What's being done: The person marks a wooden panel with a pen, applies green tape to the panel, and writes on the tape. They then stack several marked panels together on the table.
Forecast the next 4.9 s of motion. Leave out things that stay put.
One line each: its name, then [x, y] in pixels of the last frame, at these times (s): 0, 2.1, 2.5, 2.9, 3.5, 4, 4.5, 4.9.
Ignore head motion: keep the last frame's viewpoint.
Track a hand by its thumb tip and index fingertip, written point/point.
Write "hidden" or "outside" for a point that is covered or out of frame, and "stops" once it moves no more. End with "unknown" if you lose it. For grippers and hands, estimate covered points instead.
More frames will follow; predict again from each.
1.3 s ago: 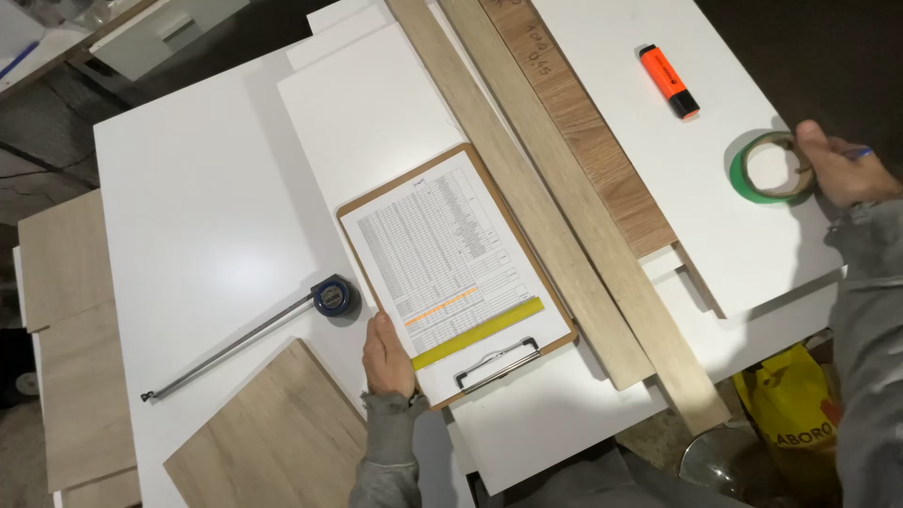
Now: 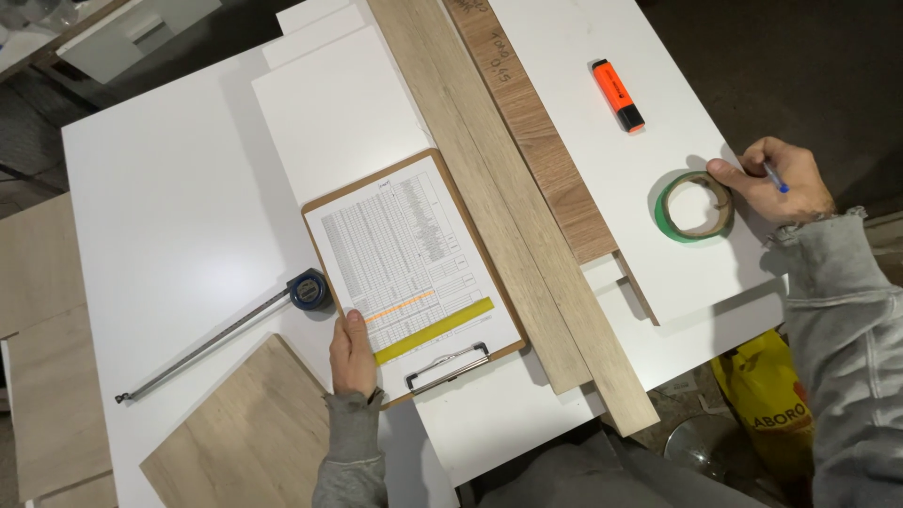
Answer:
blue ballpoint pen: [775, 176] hidden hidden [493, 370] [512, 344] [527, 342] [511, 396] [512, 392]
clipboard with printed sheet: [412, 277] [434, 278] [438, 267] [439, 267] [446, 262] stops
yellow ruler strip: [433, 332] [433, 332] [433, 332] [439, 323] [453, 332] [447, 332] [453, 337] [457, 336]
left hand: [351, 316]/[366, 307] [379, 305]/[371, 307] [381, 319]/[364, 304] [396, 361]/[378, 343] [416, 361]/[405, 331] [378, 326]/[350, 310] [432, 412]/[408, 379] [419, 395]/[411, 379]

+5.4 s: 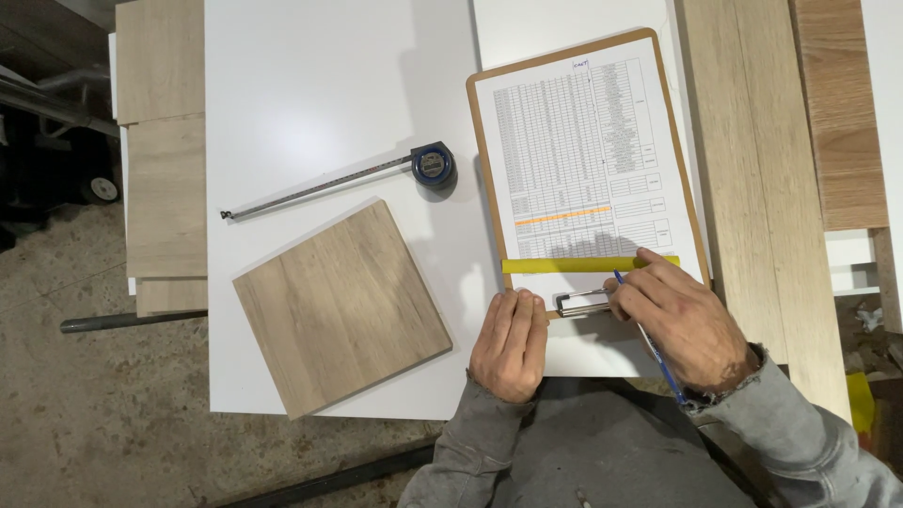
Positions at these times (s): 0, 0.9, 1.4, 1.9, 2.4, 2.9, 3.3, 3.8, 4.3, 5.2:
blue ballpoint pen: [650, 340] [644, 340] [645, 332] [714, 304] [718, 281] [754, 265] [716, 245] [714, 244] [705, 251] [697, 251]
left hand: [540, 316]/[537, 300] [571, 225]/[560, 170] [562, 229]/[551, 184] [598, 327]/[559, 271] [611, 328]/[574, 271] [613, 325]/[572, 267] [614, 323]/[575, 264] [597, 312]/[581, 265] stops
right hand: [638, 314]/[620, 303] [626, 311]/[616, 298] [621, 315]/[620, 294] [669, 261]/[673, 239] [662, 248]/[658, 228] [686, 244]/[685, 234] [659, 243]/[657, 231] [657, 242]/[658, 233] [646, 248]/[649, 239] [638, 249]/[645, 239]

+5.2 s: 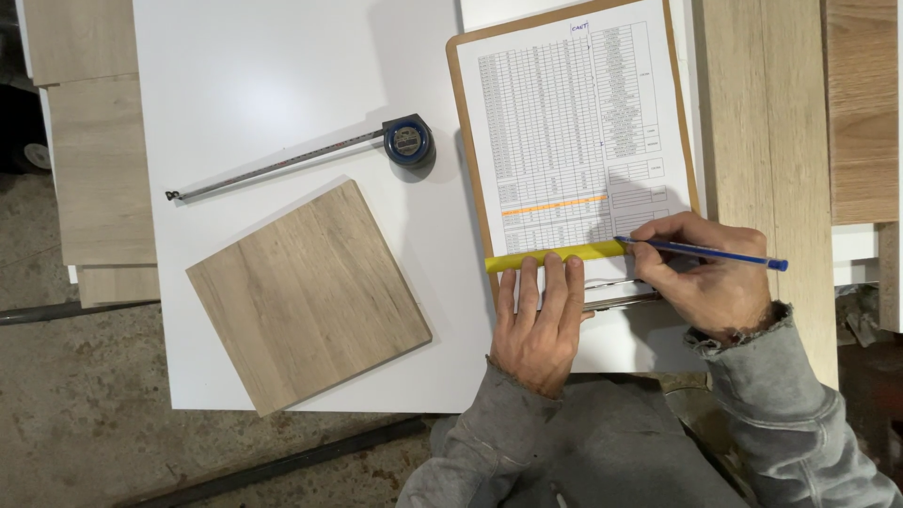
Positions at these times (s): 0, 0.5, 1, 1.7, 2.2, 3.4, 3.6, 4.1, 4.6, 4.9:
blue ballpoint pen: [701, 251] [702, 254] [716, 223] [376, 347] [374, 315] [377, 270] stops
yellow ruler strip: [570, 254] [571, 256] [568, 262] [548, 259] stops
square light wood panel: [309, 296] [309, 296] [309, 296] [296, 304] [287, 312] [287, 309] [286, 310] [287, 310] [283, 309] [278, 312]
left hand: [585, 311]/[572, 262] [585, 310]/[572, 262] [580, 308]/[565, 265] [274, 345]/[243, 353] stops
right hand: [636, 247]/[643, 235] [636, 248]/[643, 236] [649, 236]/[651, 231] [358, 355]/[373, 339] [353, 325]/[370, 306] [368, 274]/[371, 266] [360, 274]/[377, 269] [360, 271]/[373, 265] [366, 268]/[370, 267] [366, 264]/[370, 267]

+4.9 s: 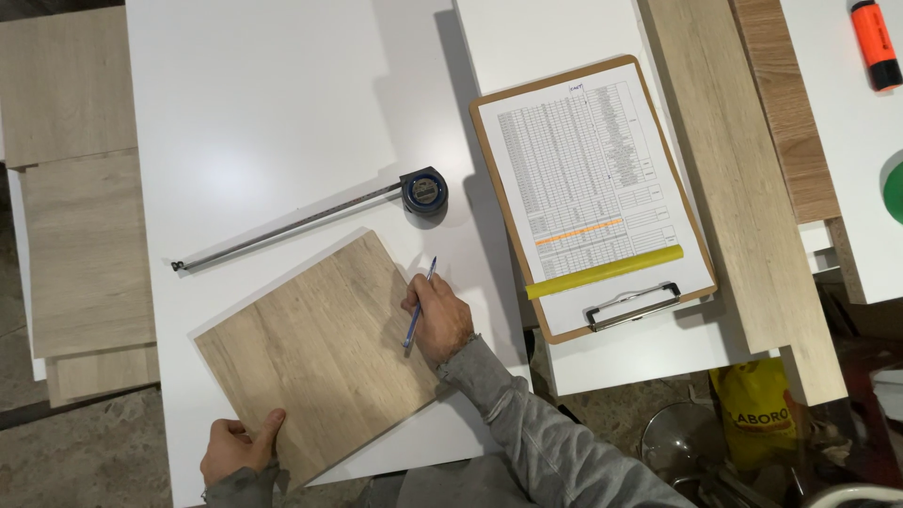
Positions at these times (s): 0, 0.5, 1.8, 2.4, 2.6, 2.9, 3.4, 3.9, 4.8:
green tape roll: [895, 192] [895, 192] [895, 192] [895, 192] [895, 192] outside [691, 455] [606, 482] [613, 493]
blue ballpoint pen: [420, 303] [423, 304] [418, 314] [436, 404] [810, 303] outside [768, 439] [708, 505] [671, 501]
square light wood panel: [323, 358] [344, 357] [334, 352] [343, 342] [341, 329] [336, 350] stops
left hand: [283, 414]/[242, 437] [293, 352]/[245, 301] [285, 339]/[242, 292] [287, 331]/[246, 290] [280, 331]/[234, 294] [348, 329]/[297, 293] [720, 495]/[628, 367] [576, 473]/[546, 380] outside/[568, 462]
right hand: [411, 301]/[415, 303] [410, 308]/[417, 302] [401, 317]/[414, 306] [414, 404]/[442, 390] [765, 274]/[789, 277] outside [742, 503]/[767, 505] outside/[648, 506] [616, 489]/[626, 437]

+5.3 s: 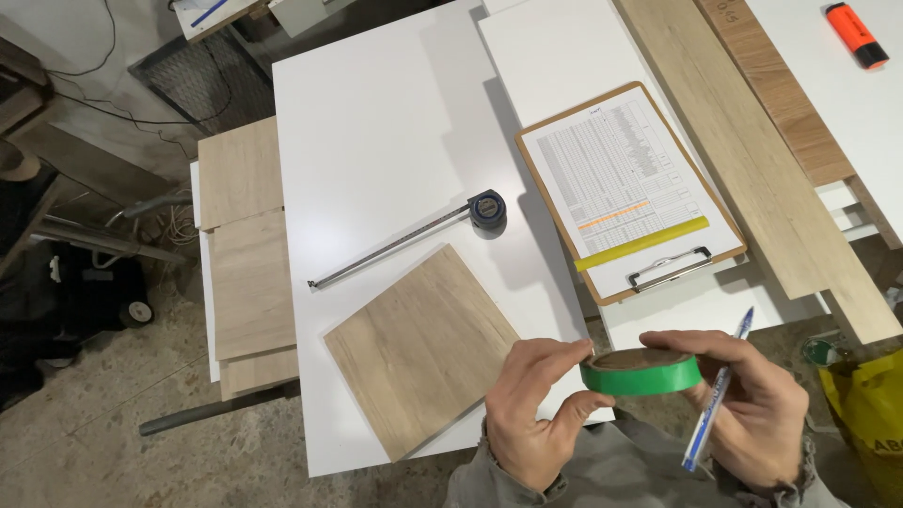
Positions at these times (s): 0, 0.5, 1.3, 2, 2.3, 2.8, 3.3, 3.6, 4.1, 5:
green tape roll: [639, 370] [613, 376] [659, 373] [639, 320] [648, 306] [631, 287] [609, 282] [598, 300] [586, 283] [667, 172]
blue ballpoint pen: [718, 389] [689, 396] [723, 397] [738, 383] [728, 386] [687, 348] [660, 323] [648, 333] [624, 311] [510, 349]
piece of green tape: hidden hidden hidden hidden hidden hidden hidden hidden [542, 260] [448, 322]
left hand: [611, 397]/[585, 342] [628, 403]/[599, 348] [630, 396]/[604, 340] [636, 359]/[612, 332] [631, 354]/[616, 326] [611, 310]/[597, 300] [579, 274]/[569, 269] [566, 267]/[546, 265] [523, 230]/[504, 234] [428, 312]/[421, 312]
right hand: [676, 377]/[671, 339] [644, 389]/[643, 345] [682, 386]/[671, 344] [661, 366]/[690, 324] [647, 357]/[682, 330] [631, 352]/[652, 309] [603, 332]/[625, 294] [601, 332]/[602, 296] [584, 306]/[595, 284] [472, 333]/[474, 338]

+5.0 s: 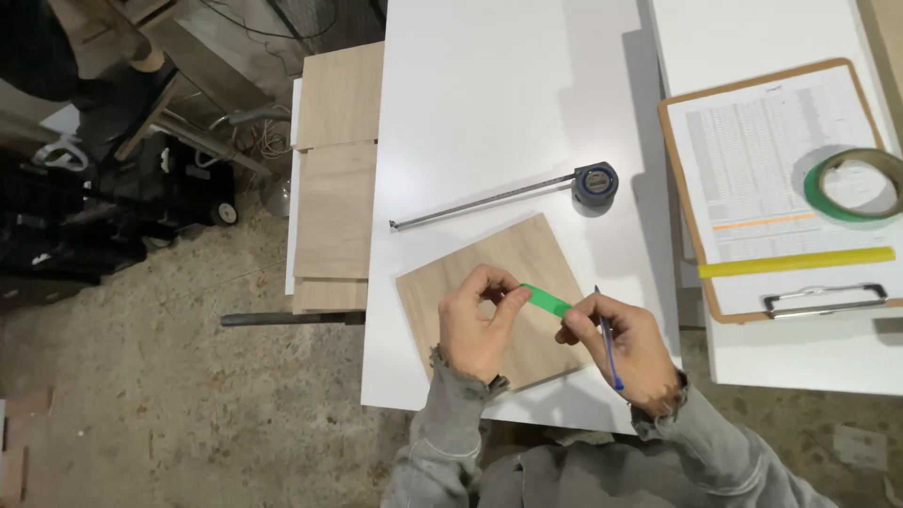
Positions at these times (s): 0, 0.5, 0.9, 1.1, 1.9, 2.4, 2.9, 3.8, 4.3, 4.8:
blue ballpoint pen: [608, 341] [566, 311] [561, 298] [561, 299] [585, 294] [579, 354] [623, 274] [591, 285] [581, 282] [580, 282]
square light wood panel: [505, 310] [505, 310] [505, 310] [505, 310] [477, 291] [497, 294] [571, 325] [589, 315] [564, 293] [562, 293]
piece of green tape: [546, 301] [552, 279] [558, 275] [558, 276] [556, 268] [560, 262] [548, 252] [558, 262] stops
left hand: [524, 285]/[515, 284] [548, 259]/[540, 254] [553, 260]/[548, 252] [553, 262]/[547, 256] [550, 261]/[525, 210] [546, 247]/[505, 202] [529, 265]/[462, 254] [517, 295]/[503, 270] [514, 300]/[497, 278] [511, 299]/[496, 277]
right hand: [566, 317]/[565, 321] [556, 296]/[561, 303] [563, 292]/[566, 296] [565, 293]/[567, 300] [552, 280]/[586, 305] [547, 336]/[576, 346] [599, 280]/[619, 265] [559, 270]/[552, 262] [545, 274]/[547, 267] [543, 272]/[546, 266]

